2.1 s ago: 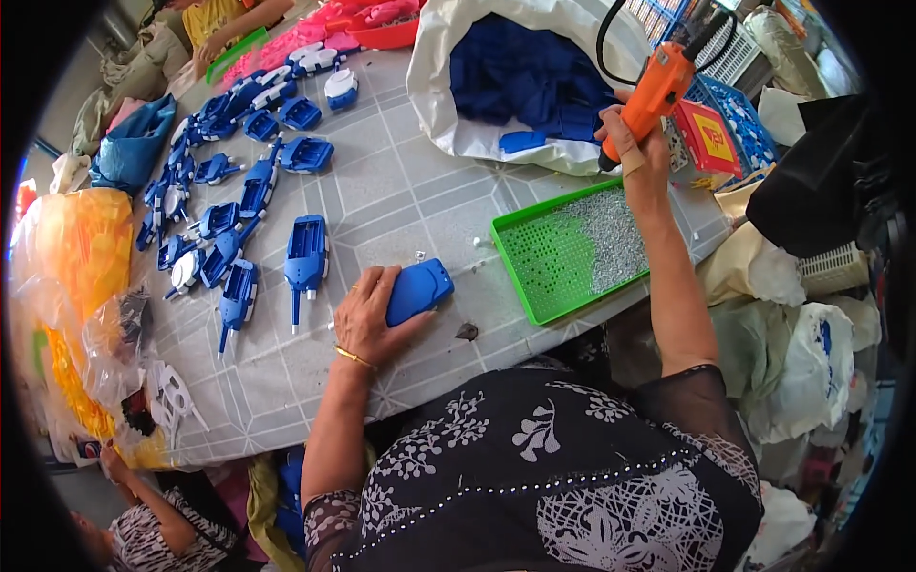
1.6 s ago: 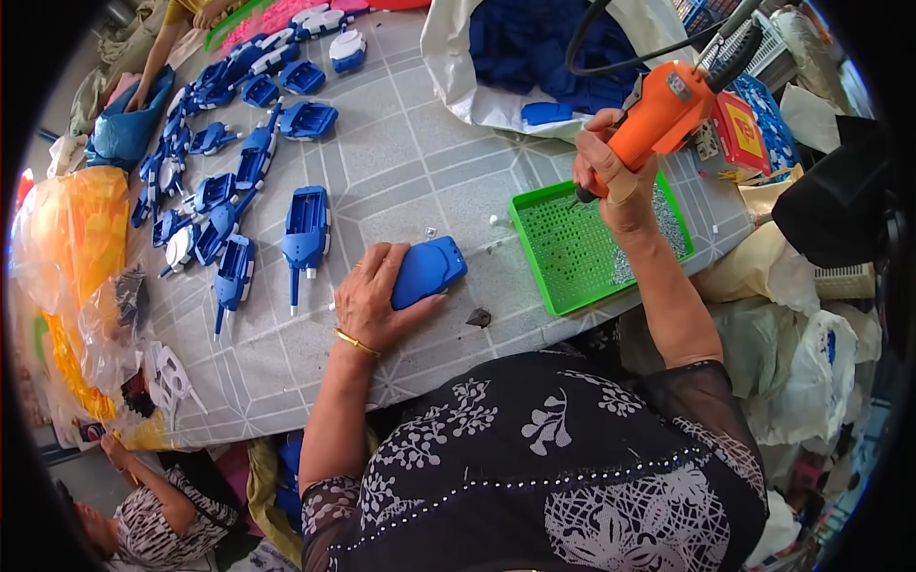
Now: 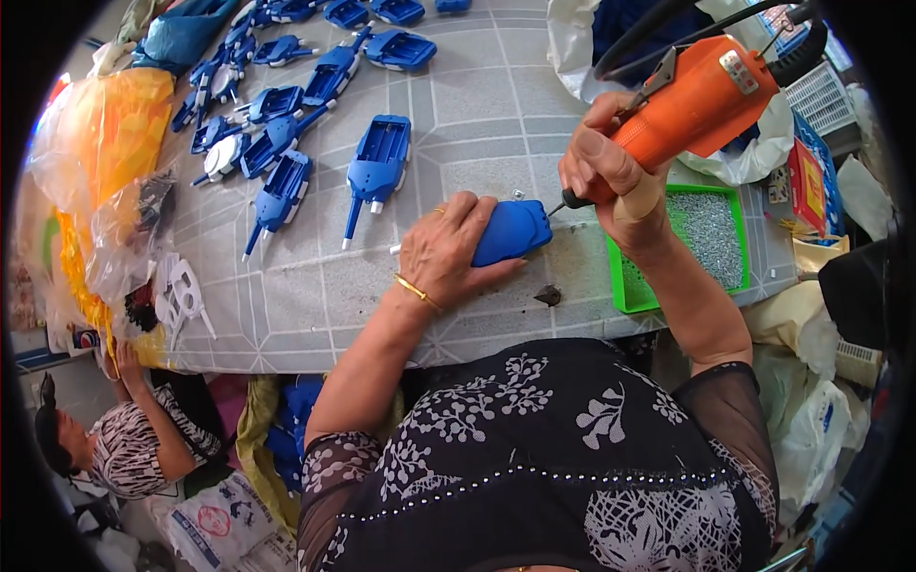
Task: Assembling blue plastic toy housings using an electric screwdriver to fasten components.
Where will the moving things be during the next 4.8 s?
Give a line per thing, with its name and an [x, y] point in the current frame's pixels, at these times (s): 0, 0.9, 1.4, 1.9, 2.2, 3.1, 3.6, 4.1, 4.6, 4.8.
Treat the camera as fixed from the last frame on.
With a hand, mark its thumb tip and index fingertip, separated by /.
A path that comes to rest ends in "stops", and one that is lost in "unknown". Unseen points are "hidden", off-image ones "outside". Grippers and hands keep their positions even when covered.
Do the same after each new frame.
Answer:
orange electric screwdriver: [676, 114] [657, 131] [639, 137] [738, 109] [792, 119] stops
blue toy turret housing: [498, 233] [500, 234] [499, 235] [273, 325] [312, 422] hidden hidden hidden hidden hidden
blue toy turret housing: [399, 50] [399, 50] [399, 50] [399, 50] [399, 50] [499, 138] [531, 216] [528, 234] stops
left hand: [514, 264]/[494, 203] [516, 266]/[496, 205] [519, 271]/[496, 202] [316, 351]/[258, 310] [339, 423]/[298, 419] [419, 317]/[382, 263] [526, 243]/[506, 176] [530, 257]/[509, 194] stops
right hand: [579, 134]/[590, 135] [563, 152]/[584, 158] [539, 183]/[560, 188] [711, 86]/[704, 58] [625, 186]/[632, 166] [517, 171]/[516, 126] [611, 71]/[606, 43] [595, 75]/[601, 48] [584, 75]/[582, 42] [580, 81]/[584, 49]

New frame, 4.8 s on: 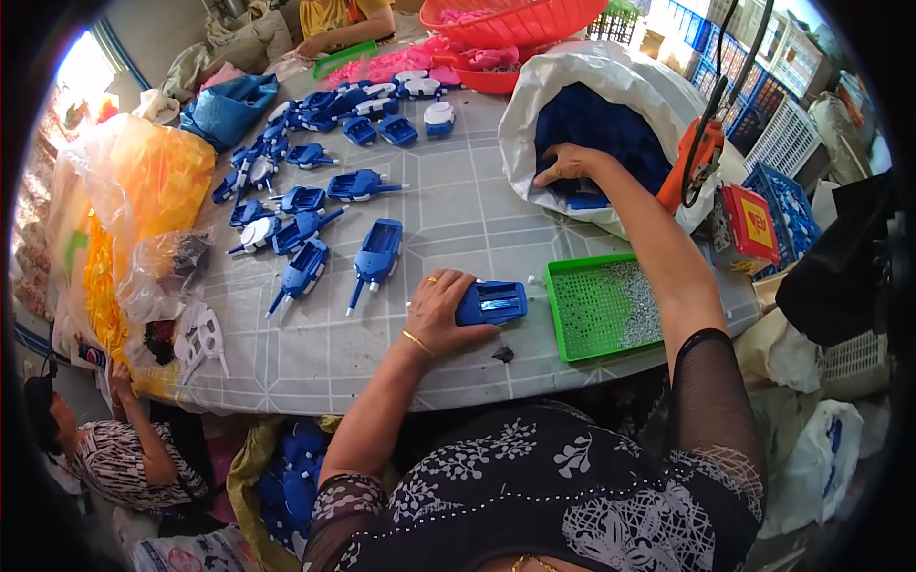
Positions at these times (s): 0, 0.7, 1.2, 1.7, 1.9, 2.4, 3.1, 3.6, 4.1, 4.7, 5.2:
orange electric screwdriver: [691, 164] [691, 164] [691, 164] [691, 164] [691, 164] [691, 164] [691, 164] [691, 164] [688, 171] [655, 228] [647, 231]
blue toy turret housing: [485, 303] [486, 300] [472, 301] [466, 303] [467, 301] [467, 302] [464, 302] [479, 302] [485, 298] stops
blue plastic battery cover: hidden [504, 246] [504, 275] [501, 281] [497, 290] stops
right hand: [537, 187]/[545, 159] [483, 272]/[494, 234] [515, 278]/[502, 253] [525, 301]/[504, 267] [525, 306]/[498, 277] [525, 308]/[500, 281] [523, 309]/[496, 287] [521, 307]/[496, 281] [666, 180]/[672, 165] [605, 237]/[614, 232] [598, 241]/[609, 236]

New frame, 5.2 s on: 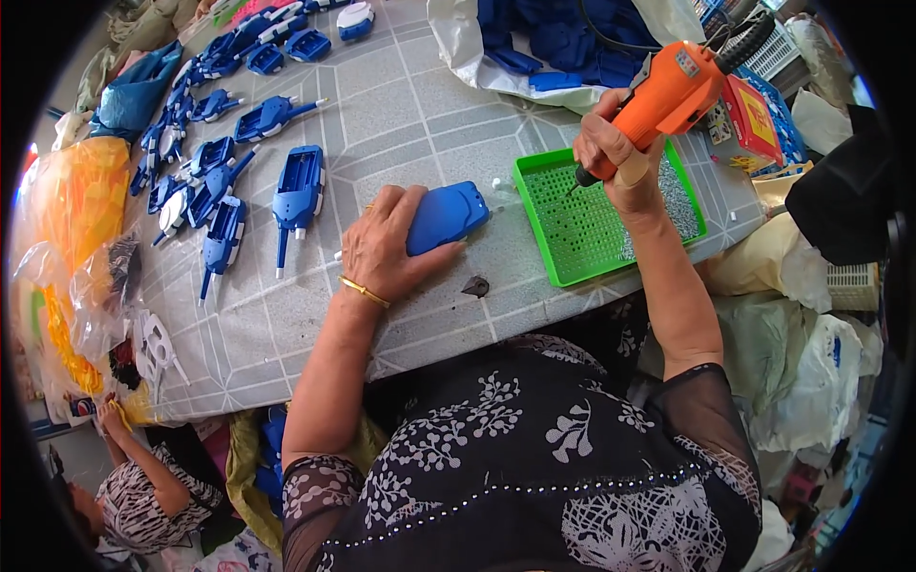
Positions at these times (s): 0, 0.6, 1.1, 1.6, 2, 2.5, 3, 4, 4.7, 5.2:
orange electric screwdriver: [655, 106] [665, 87] [574, 67] [561, 80] [563, 82] [626, 45] [695, 41] stops
blue toy turret housing: [438, 219] [438, 223] [441, 221] [443, 225] [443, 219] [379, 223] [303, 474] hidden hidden hidden
blue toy turret housing: [299, 187] [299, 187] [299, 187] [299, 187] [299, 187] [299, 187] [300, 188] [408, 227] [409, 232] [407, 240]
blue plastic battery cover: [457, 210] [456, 214] [459, 212] [460, 215] [461, 209] [399, 208] [308, 466] hidden hidden hidden
blue plastic battery cover: [555, 80] [555, 80] hidden hidden hidden hidden hidden hidden [429, 191] [391, 251]
left hand: [453, 249]/[425, 194] [456, 251]/[427, 192] [458, 249]/[429, 199] [459, 252]/[429, 201] [459, 248]/[431, 195] [415, 248]/[367, 199] [328, 482]/[286, 470] [425, 247]/[384, 197] [424, 262]/[385, 210] [432, 268]/[395, 212]
right hand: [584, 122]/[596, 116] [593, 92]/[600, 98] [485, 101]/[506, 105] [479, 110]/[500, 112] [461, 128]/[496, 140] [559, 62]/[569, 33] [355, 169]/[313, 168] [549, 88]/[560, 65] [469, 199]/[448, 151] [451, 251]/[409, 218]

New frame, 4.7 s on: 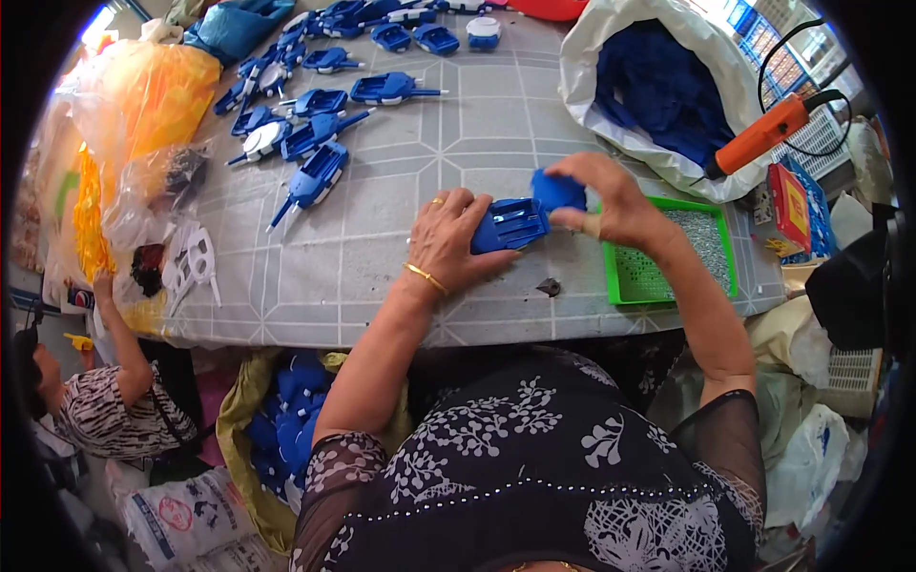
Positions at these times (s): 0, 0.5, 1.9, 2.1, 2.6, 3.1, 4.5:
orange electric screwdriver: [761, 136] [761, 136] [747, 149] [739, 160] [739, 181] [739, 187] [742, 164]
blue plastic battery cover: [558, 190] [517, 227] stops
right hand: [563, 214]/[557, 169] [534, 253]/[509, 214] [697, 157]/[701, 143] [681, 161]/[691, 157] [681, 175]/[691, 174] [679, 181]/[692, 176] [694, 148]/[697, 149]

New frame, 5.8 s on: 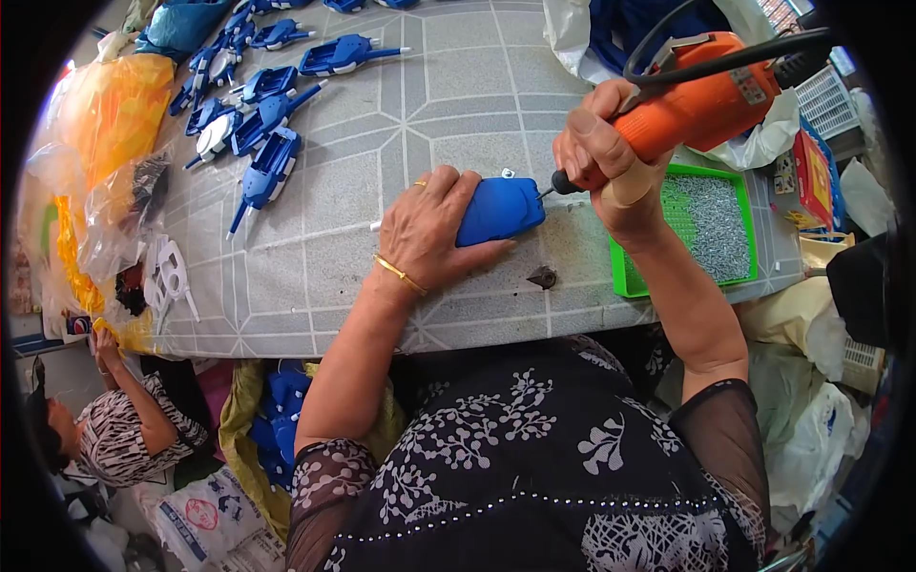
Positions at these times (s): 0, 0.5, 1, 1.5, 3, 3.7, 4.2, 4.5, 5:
orange electric screwdriver: [680, 112] [706, 94] [805, 107] stops
blue toy turret housing: [492, 212] [488, 208] [280, 408] hidden hidden hidden hidden hidden hidden
blue toy turret housing: [336, 56] [336, 56] [336, 56] [336, 56] [336, 56] [336, 56] [336, 56] [345, 50] [410, 124]
blue plastic battery cover: [512, 204] [510, 203] [294, 396] hidden hidden hidden hidden hidden hidden
blue plastic battery cover: hidden hidden hidden hidden hidden [573, 193] [495, 174] [505, 179] [482, 182]
yellow-green woven sack: [275, 429] [275, 429] [275, 429] [275, 429] [318, 432] [284, 442] stops
left hand: [503, 247]/[478, 183] [500, 243]/[480, 178] [291, 430]/[264, 396] [283, 398]/[251, 388] [275, 365]/[259, 355] [466, 259]/[447, 176] [500, 171]/[489, 142] [497, 160]/[479, 121] [428, 122]/[400, 95]
right hand: [570, 115]/[588, 128] [568, 104]/[596, 81] [691, 107]/[690, 82] [662, 78]/[662, 58] [746, 114]/[727, 108] [604, 201]/[604, 214] [447, 65]/[452, 59] [395, 64]/[408, 59] [460, 191]/[447, 169]

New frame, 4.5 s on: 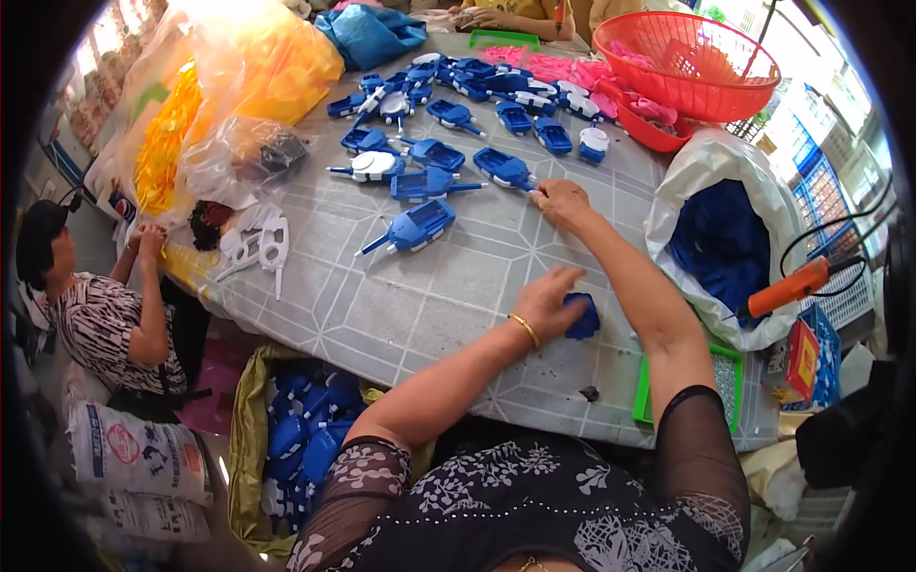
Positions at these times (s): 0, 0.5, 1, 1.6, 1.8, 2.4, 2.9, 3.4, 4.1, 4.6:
orange electric screwdriver: [787, 287] [787, 287] [787, 287] [787, 287] [787, 287] [787, 287] [787, 287] [787, 287] [779, 313] [748, 329]
blue toy turret housing: [502, 167] [535, 252] [568, 300] [569, 309] [569, 307] [571, 308] [567, 313] [576, 318] [587, 330] [587, 329]
blue plastic battery cover: [581, 316] [570, 312] [631, 299] [590, 311] [596, 312] [589, 311] [589, 315] [588, 319] [592, 332] [592, 330]
left hand: [581, 301]/[579, 270] [547, 256]/[529, 225] [562, 316]/[566, 274] [567, 332]/[566, 284] [567, 333]/[567, 286] [566, 336]/[568, 287] [564, 341]/[568, 292] [572, 343]/[576, 299] [576, 353]/[586, 304] [575, 356]/[582, 306]
right hand: [530, 197]/[538, 196] [556, 313]/[548, 295] [629, 298]/[638, 281] [592, 333]/[590, 302] [599, 332]/[599, 298] [593, 335]/[591, 302] [594, 337]/[593, 304] [592, 342]/[588, 307] [753, 298]/[761, 287] [710, 311]/[712, 314]

